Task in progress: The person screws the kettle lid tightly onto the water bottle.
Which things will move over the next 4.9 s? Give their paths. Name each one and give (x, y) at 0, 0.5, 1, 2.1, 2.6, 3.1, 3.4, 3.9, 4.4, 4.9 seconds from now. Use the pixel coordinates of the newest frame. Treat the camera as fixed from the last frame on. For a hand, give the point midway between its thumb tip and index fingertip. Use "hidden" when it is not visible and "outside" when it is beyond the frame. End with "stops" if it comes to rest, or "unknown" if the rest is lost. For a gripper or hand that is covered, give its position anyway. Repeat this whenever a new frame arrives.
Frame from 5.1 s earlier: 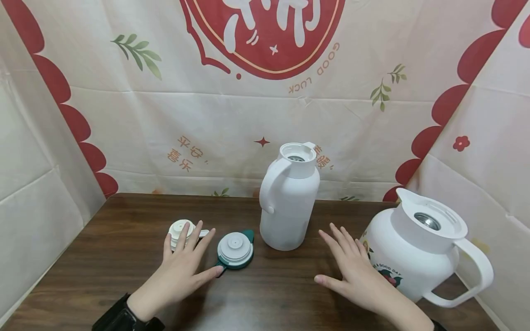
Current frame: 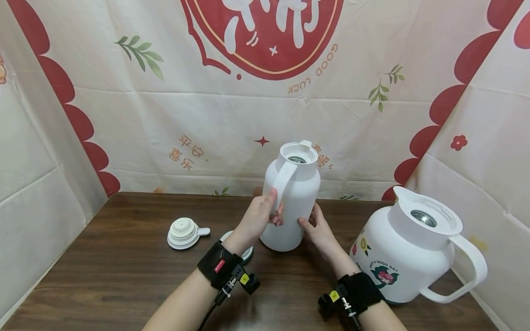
tall plain white thermos jug: (291, 198) (289, 198) (288, 205) (287, 233) (284, 237) stops
left hand: (285, 203) (286, 205) (289, 215) (305, 261) (305, 267) (305, 269) (308, 271) (310, 273) (310, 272) (301, 265)

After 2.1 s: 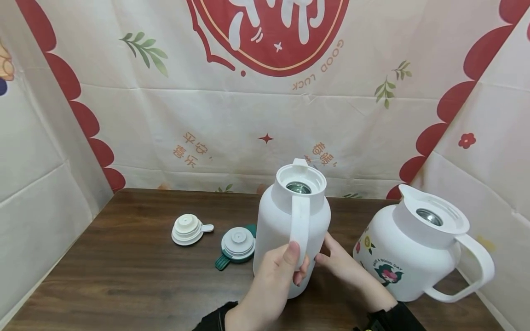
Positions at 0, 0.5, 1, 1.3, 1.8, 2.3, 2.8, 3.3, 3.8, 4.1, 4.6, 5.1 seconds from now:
left hand: (309, 258) (308, 265) (308, 267) (311, 268) (313, 270) (314, 270) (304, 262) (251, 226) (204, 193) (198, 191) (191, 196) (193, 198)

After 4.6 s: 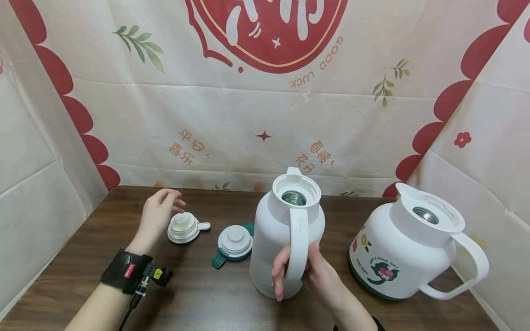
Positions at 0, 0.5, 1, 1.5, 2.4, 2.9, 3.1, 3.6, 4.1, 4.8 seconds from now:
white thermos lid with lever: (184, 228) (184, 228) (184, 228) (184, 228) (187, 228) (187, 228) (187, 228) (186, 228) (186, 228) (195, 215)
left hand: (188, 194) (189, 196) (186, 196) (196, 200) (206, 215) (203, 219) (203, 220) (202, 225) (201, 225) (209, 208)

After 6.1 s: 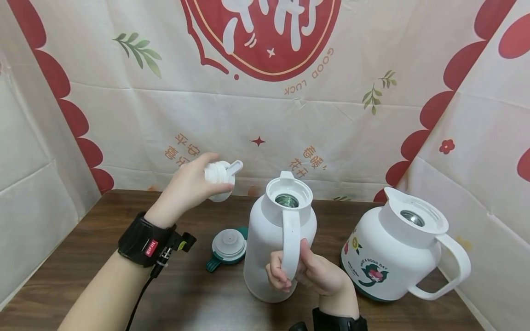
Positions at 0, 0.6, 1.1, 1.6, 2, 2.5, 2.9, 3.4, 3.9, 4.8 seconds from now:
white thermos lid with lever: (219, 180) (229, 155) (237, 145) (248, 137) (259, 133) (269, 139) (272, 140) (277, 144) (280, 147) (287, 159)
left hand: (234, 170) (246, 146) (255, 136) (267, 127) (279, 124) (288, 133) (289, 134) (289, 143) (291, 147) (297, 162)

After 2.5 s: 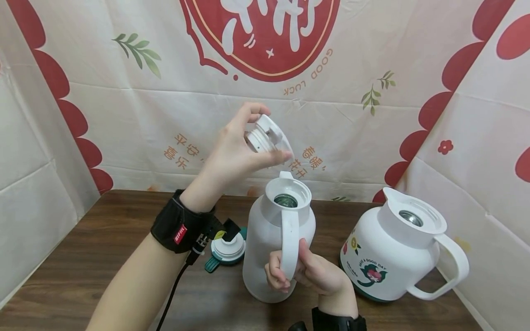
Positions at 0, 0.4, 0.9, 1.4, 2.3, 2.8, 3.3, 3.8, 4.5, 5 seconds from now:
white thermos lid with lever: (267, 139) (271, 140) (276, 144) (279, 148) (286, 159) (292, 171) (292, 179) (292, 182) (292, 185) (291, 186)
left hand: (287, 133) (287, 135) (288, 143) (289, 147) (296, 162) (300, 176) (301, 184) (300, 188) (301, 192) (305, 193)

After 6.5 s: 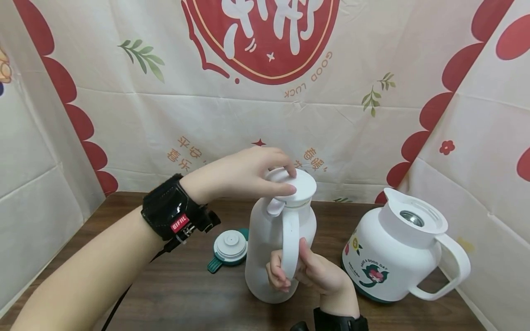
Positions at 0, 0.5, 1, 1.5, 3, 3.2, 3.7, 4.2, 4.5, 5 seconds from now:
left hand: (302, 185) (309, 180) (314, 184) (314, 190) (315, 192) (313, 193) (310, 194) (308, 193) (309, 195) (315, 197)

